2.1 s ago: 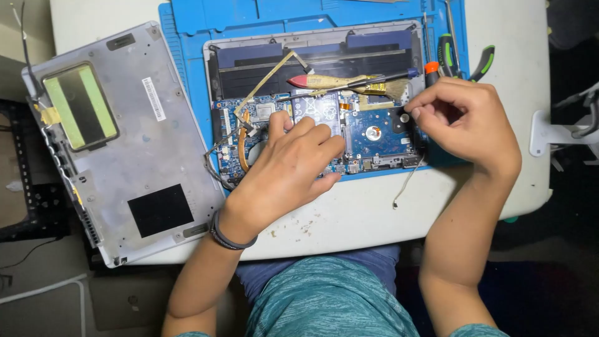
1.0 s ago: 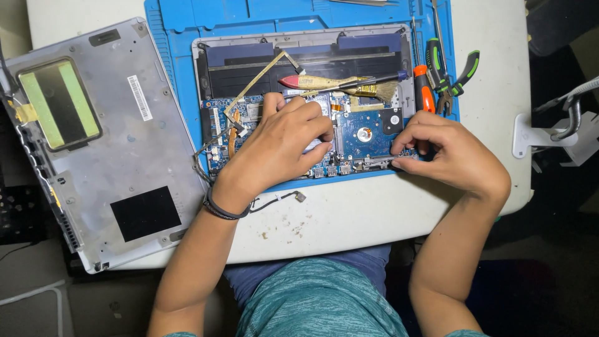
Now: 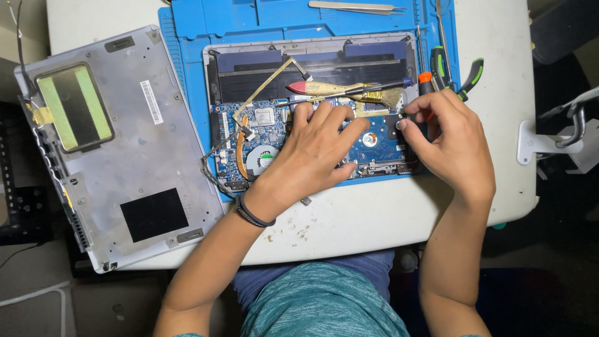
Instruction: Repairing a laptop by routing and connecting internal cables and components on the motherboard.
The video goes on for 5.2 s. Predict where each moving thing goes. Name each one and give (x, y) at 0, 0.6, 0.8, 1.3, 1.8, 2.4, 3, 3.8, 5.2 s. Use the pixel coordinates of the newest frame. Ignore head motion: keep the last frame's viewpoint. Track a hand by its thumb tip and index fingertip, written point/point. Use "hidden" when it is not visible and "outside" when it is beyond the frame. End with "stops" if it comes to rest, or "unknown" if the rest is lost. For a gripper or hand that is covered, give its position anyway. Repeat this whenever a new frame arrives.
long black and silver display cable: (256, 94) (256, 94) (256, 94) (265, 95) (246, 86) (265, 113) (289, 96) (315, 61) (315, 53)
wooden brush with red tip: (343, 91) (343, 91) (341, 86) (337, 97) (288, 137) (300, 138) stops
thin black screwdriver with blue cap: (363, 90) (350, 93) (346, 97) (332, 110) (286, 147) (317, 135) stops
left hand: (351, 158)/(360, 130) (353, 162)/(353, 132) (323, 131)/(315, 117) (251, 109)/(255, 97) (236, 99)/(248, 103) (281, 99)/(276, 94) (285, 119)/(283, 105) (291, 68)/(307, 55) (266, 44)/(280, 51)
right hand: (406, 122)/(409, 116) (362, 97)/(358, 77) (360, 95)/(354, 82) (357, 99)/(346, 84) (306, 140)/(296, 128) (294, 99)/(303, 44) (355, 77)/(354, 79) (376, 77)/(366, 69) (371, 81)/(372, 88)

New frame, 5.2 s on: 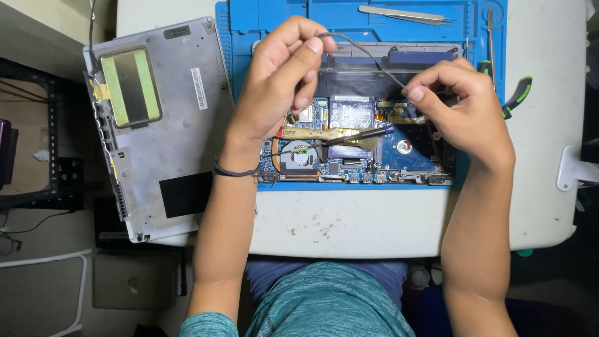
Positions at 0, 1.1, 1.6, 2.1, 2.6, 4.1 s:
long black and silver display cable: (367, 54) (384, 60) (374, 86) (420, 52) (394, 53) (378, 65)
left hand: (318, 43)/(329, 50) (360, 55)/(375, 25) (340, 55)/(362, 59) (341, 68)/(362, 61) (348, 61)/(377, 65) (322, 83)/(329, 89)
right hand: (411, 88)/(410, 95) (416, 86)/(433, 78) (401, 114)/(387, 101) (460, 75)/(457, 80) (432, 75)/(424, 67) (428, 80)/(426, 73)

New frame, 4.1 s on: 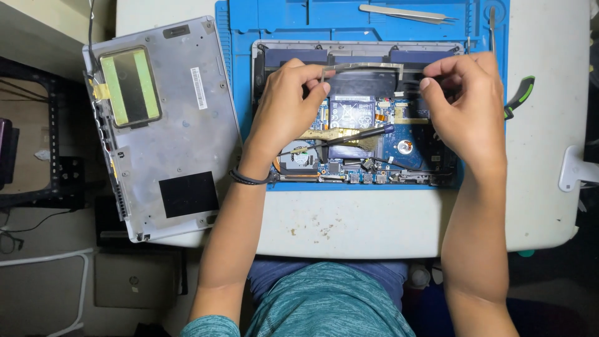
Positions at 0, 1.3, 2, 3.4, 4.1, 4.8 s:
long black and silver display cable: (379, 66) (387, 59) (386, 60) (368, 44) (376, 51) (388, 55)
left hand: (323, 84)/(330, 90) (312, 93)/(322, 88) (314, 92)/(320, 98) (305, 105)/(307, 95) (314, 102)/(322, 100) (344, 76)/(355, 74)
right hand: (429, 81)/(428, 74) (332, 100)/(331, 102) (334, 103)/(331, 100) (329, 96)/(331, 103) (394, 101)/(386, 104) (419, 73)/(418, 76)

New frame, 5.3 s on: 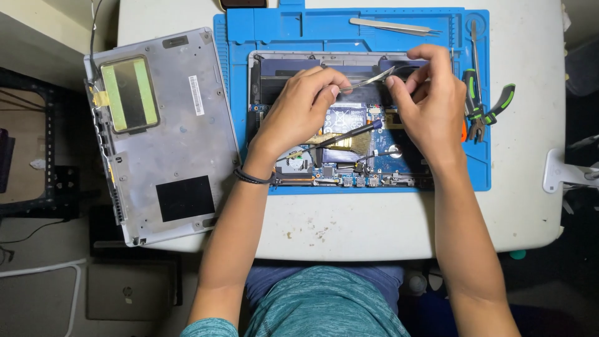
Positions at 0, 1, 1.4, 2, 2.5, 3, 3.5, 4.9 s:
long black and silver display cable: (379, 77) (394, 88) stops
left hand: (334, 86)/(348, 92) (374, 97)/(381, 106) (380, 103)/(385, 106) (375, 101)/(384, 107) (369, 102)/(384, 109) (373, 111)/(381, 99) (373, 113)/(378, 98) (380, 98)/(383, 100)
right hand: (392, 79)/(410, 58) (401, 98)/(400, 104) (403, 99)/(405, 109) (401, 97)/(406, 109) (402, 111)/(398, 111) (404, 112)/(400, 112) (399, 110)/(393, 109) (402, 148)/(404, 143)

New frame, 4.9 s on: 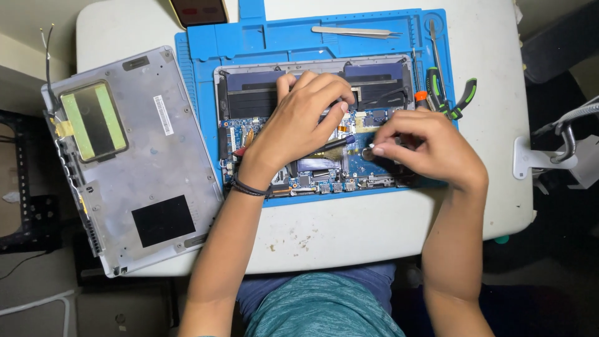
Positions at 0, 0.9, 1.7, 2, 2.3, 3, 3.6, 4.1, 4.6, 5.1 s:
left hand: (345, 105)/(348, 107) (291, 97)/(299, 97) (335, 100)/(333, 104) (364, 129)/(356, 129) (364, 135)/(358, 136) (366, 156)/(365, 139) (365, 160)/(365, 143) (387, 178)/(378, 169) (376, 140)/(368, 144) (395, 136)/(391, 138)
right hand: (373, 151)/(373, 147) (366, 102)/(365, 93) (408, 100)/(410, 92) (407, 101)/(409, 101) (412, 116)/(412, 101) (418, 148)/(418, 137) (414, 130)/(413, 133) (412, 113)/(421, 104) (419, 127)/(424, 115) (390, 149)/(399, 132)

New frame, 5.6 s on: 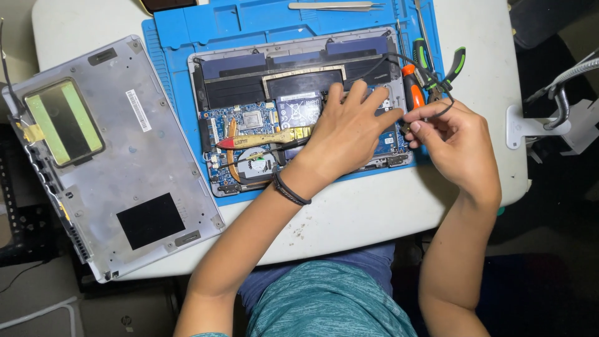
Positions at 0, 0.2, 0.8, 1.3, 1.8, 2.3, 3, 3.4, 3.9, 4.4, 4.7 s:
left hand: (373, 126)/(395, 112) (379, 122)/(388, 119) (382, 116)/(392, 118) (388, 111)/(395, 108) (375, 115)/(389, 111) (366, 125)/(385, 113) (386, 142)/(390, 135) (378, 141)/(384, 132) (374, 152)/(368, 159) (368, 167)/(372, 168) (369, 158)/(366, 165)
right hand: (413, 122)/(408, 118) (415, 129)/(410, 123) (412, 142)/(415, 139) (411, 153)/(416, 152) (365, 166)/(364, 158) (394, 149)/(390, 158) (418, 132)/(394, 153) (425, 111)/(424, 142) (407, 109)/(399, 83) (399, 93)/(390, 80) (407, 74)/(396, 63)

